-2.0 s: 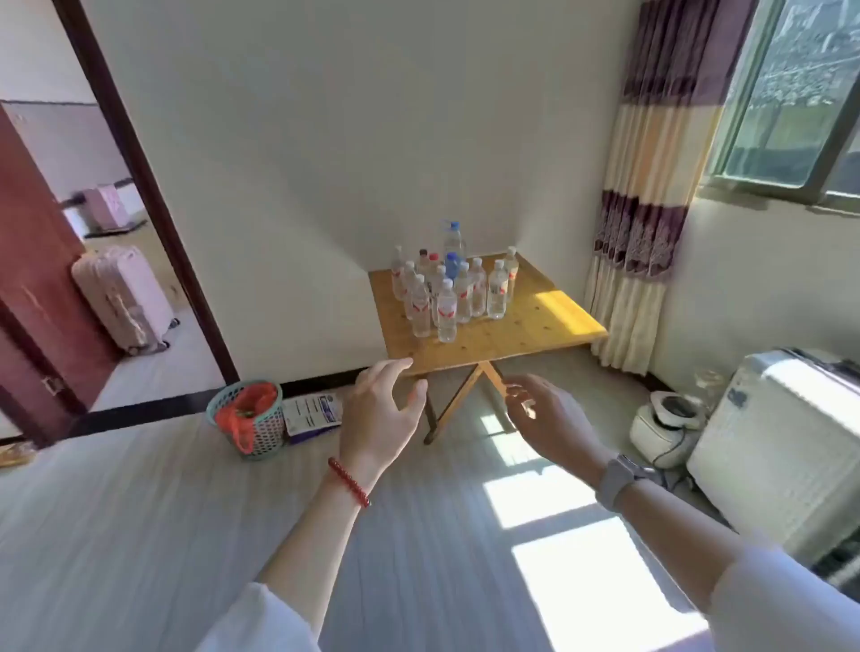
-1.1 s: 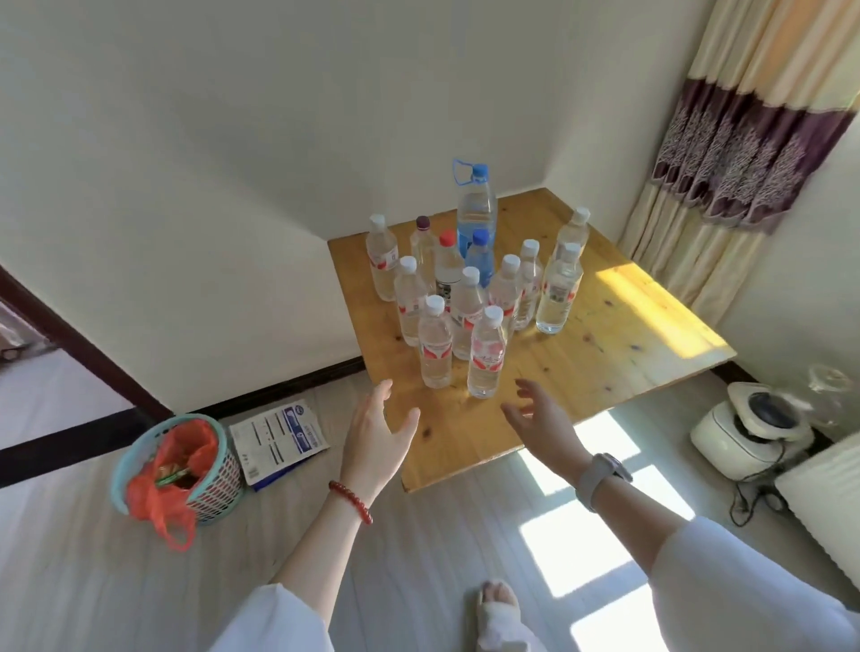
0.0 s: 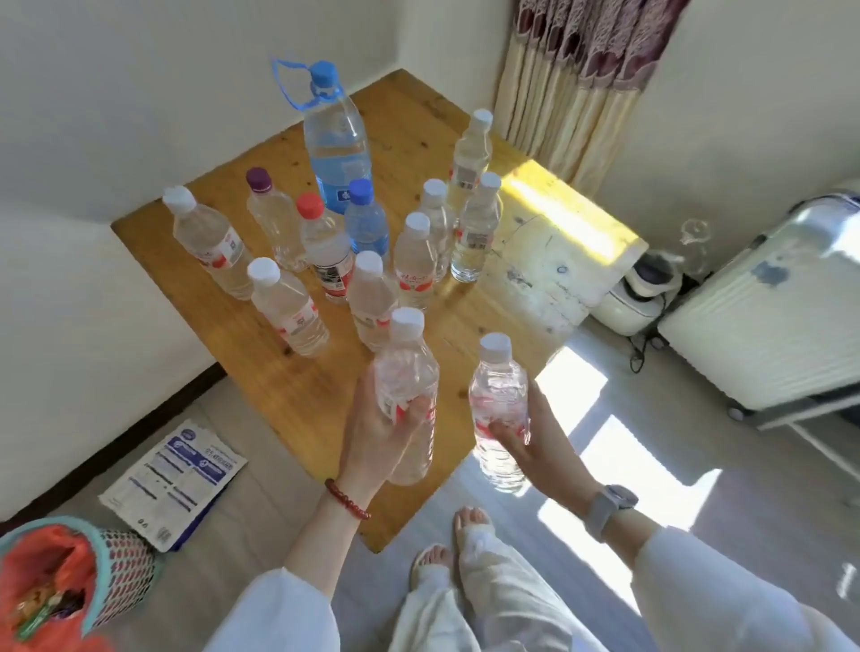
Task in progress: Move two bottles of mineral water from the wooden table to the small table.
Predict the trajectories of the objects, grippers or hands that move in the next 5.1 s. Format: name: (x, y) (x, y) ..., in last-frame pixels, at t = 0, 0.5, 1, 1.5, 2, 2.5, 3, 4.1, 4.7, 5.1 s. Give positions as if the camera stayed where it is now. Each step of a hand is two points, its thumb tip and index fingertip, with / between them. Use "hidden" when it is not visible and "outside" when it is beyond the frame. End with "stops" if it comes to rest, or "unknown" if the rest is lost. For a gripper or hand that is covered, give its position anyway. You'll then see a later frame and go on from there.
white-capped water bottle with red label: (406, 397) outside outside hidden hidden hidden hidden hidden hidden hidden
white-capped water bottle with red label: (499, 413) outside outside hidden hidden hidden hidden hidden hidden hidden
left hand: (431, 394)/(398, 353) outside outside unknown
right hand: (483, 418)/(511, 363) outside outside unknown

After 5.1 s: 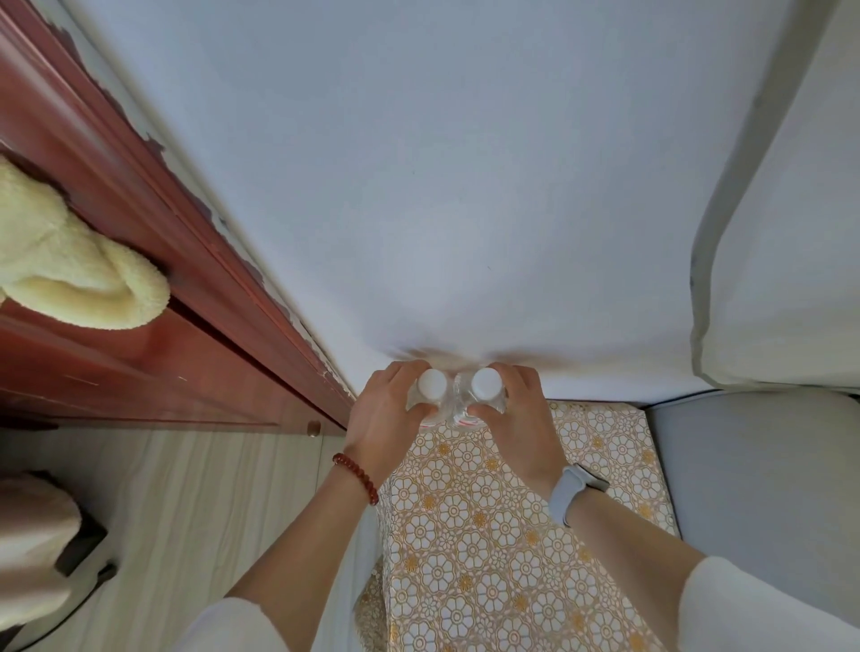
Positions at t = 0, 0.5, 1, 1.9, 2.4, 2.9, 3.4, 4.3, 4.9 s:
left hand: (430, 401)/(426, 364) (432, 401)/(417, 346) outside/(117, 642) unknown
right hand: (470, 403)/(483, 364) (468, 407)/(498, 357) outside/(261, 623) unknown

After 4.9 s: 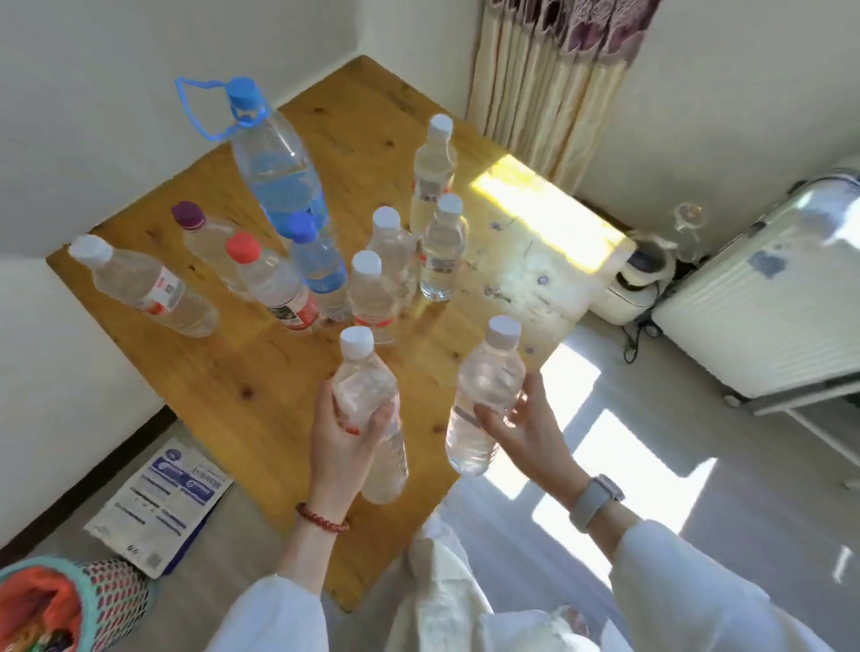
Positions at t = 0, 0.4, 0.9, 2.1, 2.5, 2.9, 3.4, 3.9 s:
white-capped water bottle with red label: (370, 414) (816, 535) outside hidden hidden hidden hidden hidden
white-capped water bottle with red label: (484, 397) outside outside hidden hidden hidden hidden hidden
left hand: (398, 404)/(364, 377) outside/(799, 454) outside unknown
right hand: (471, 405)/(494, 373) outside outside unknown

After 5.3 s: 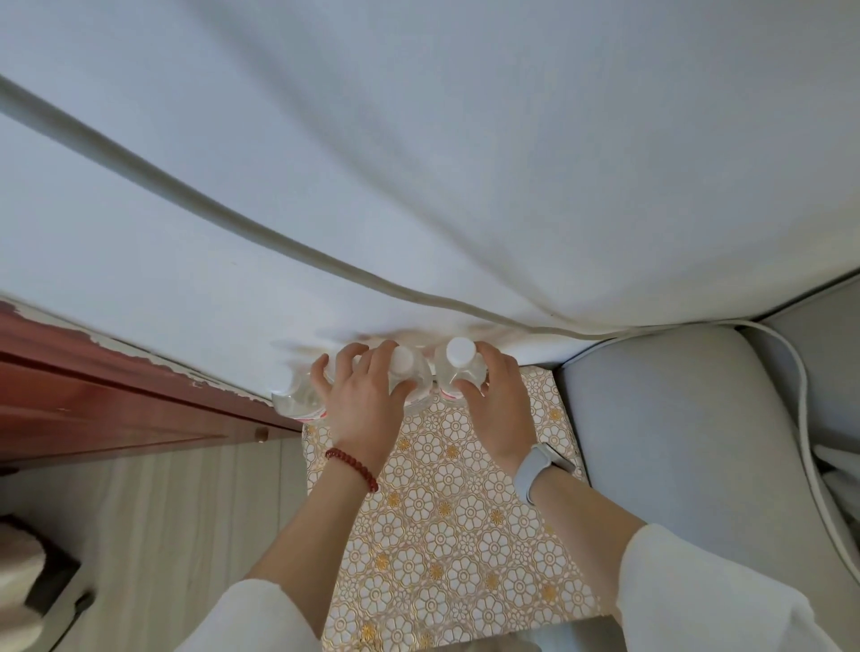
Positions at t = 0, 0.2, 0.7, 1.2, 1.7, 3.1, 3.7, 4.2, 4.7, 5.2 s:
left hand: (408, 383)/(391, 351) (408, 385)/(394, 352) (405, 392)/(387, 345) (377, 455)/(345, 408) unknown
right hand: (458, 376)/(468, 342) (458, 377)/(463, 342) (461, 381)/(466, 341) (460, 434)/(463, 392) outside unknown

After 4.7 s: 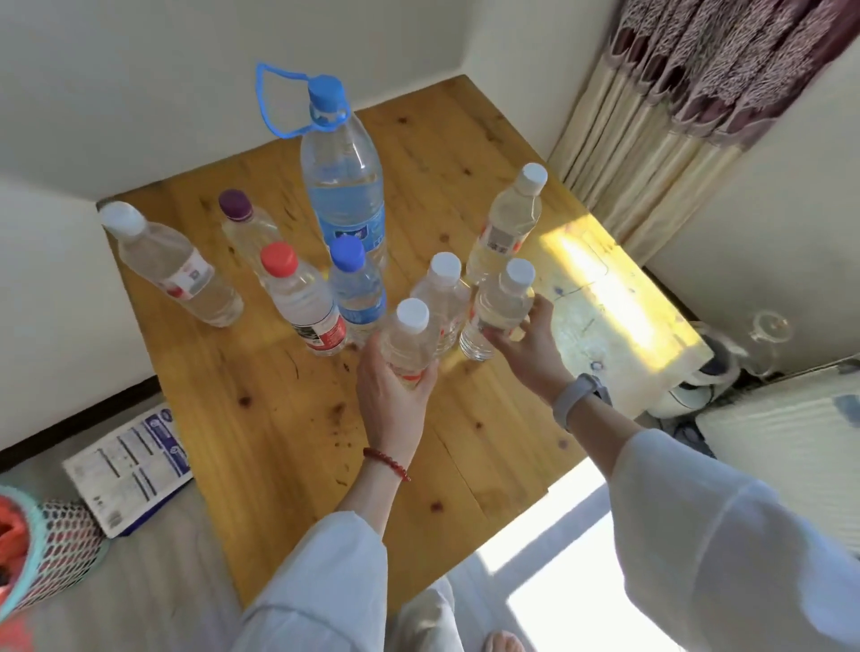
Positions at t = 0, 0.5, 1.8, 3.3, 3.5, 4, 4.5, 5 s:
white-capped water bottle with red label: (408, 344) (505, 477) hidden hidden hidden hidden hidden hidden
white-capped water bottle with red label: (497, 311) (627, 528) hidden hidden hidden hidden hidden hidden
left hand: (440, 355)/(389, 325) (547, 500)/(494, 428) unknown
right hand: (485, 325)/(520, 294) (612, 523)/(652, 485) unknown

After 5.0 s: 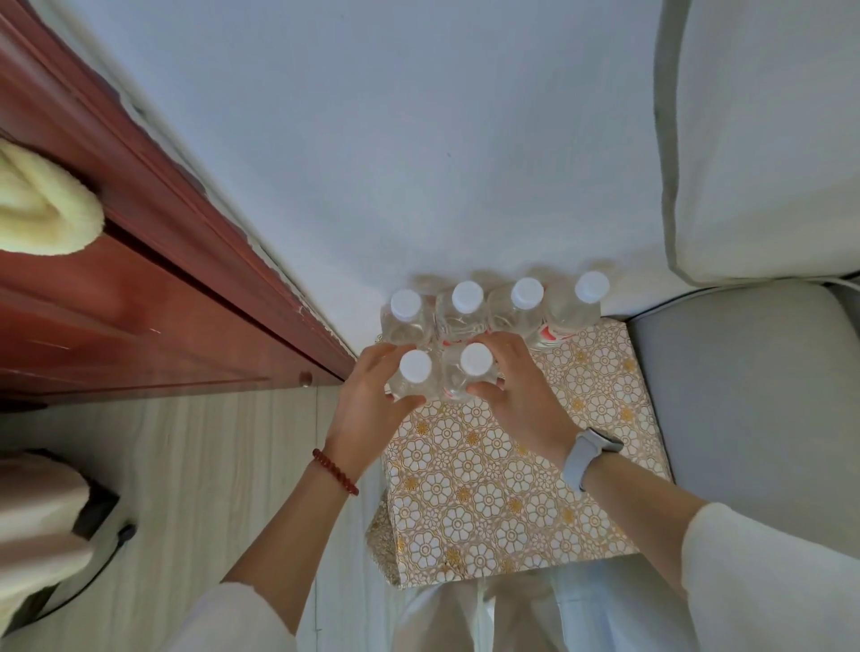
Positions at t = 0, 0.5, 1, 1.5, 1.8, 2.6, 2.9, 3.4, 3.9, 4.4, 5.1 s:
left hand: (421, 399)/(415, 344) (420, 395)/(410, 343) (395, 478)/(354, 439) outside unknown
right hand: (470, 382)/(469, 340) (467, 382)/(474, 338) (471, 489)/(463, 450) outside unknown

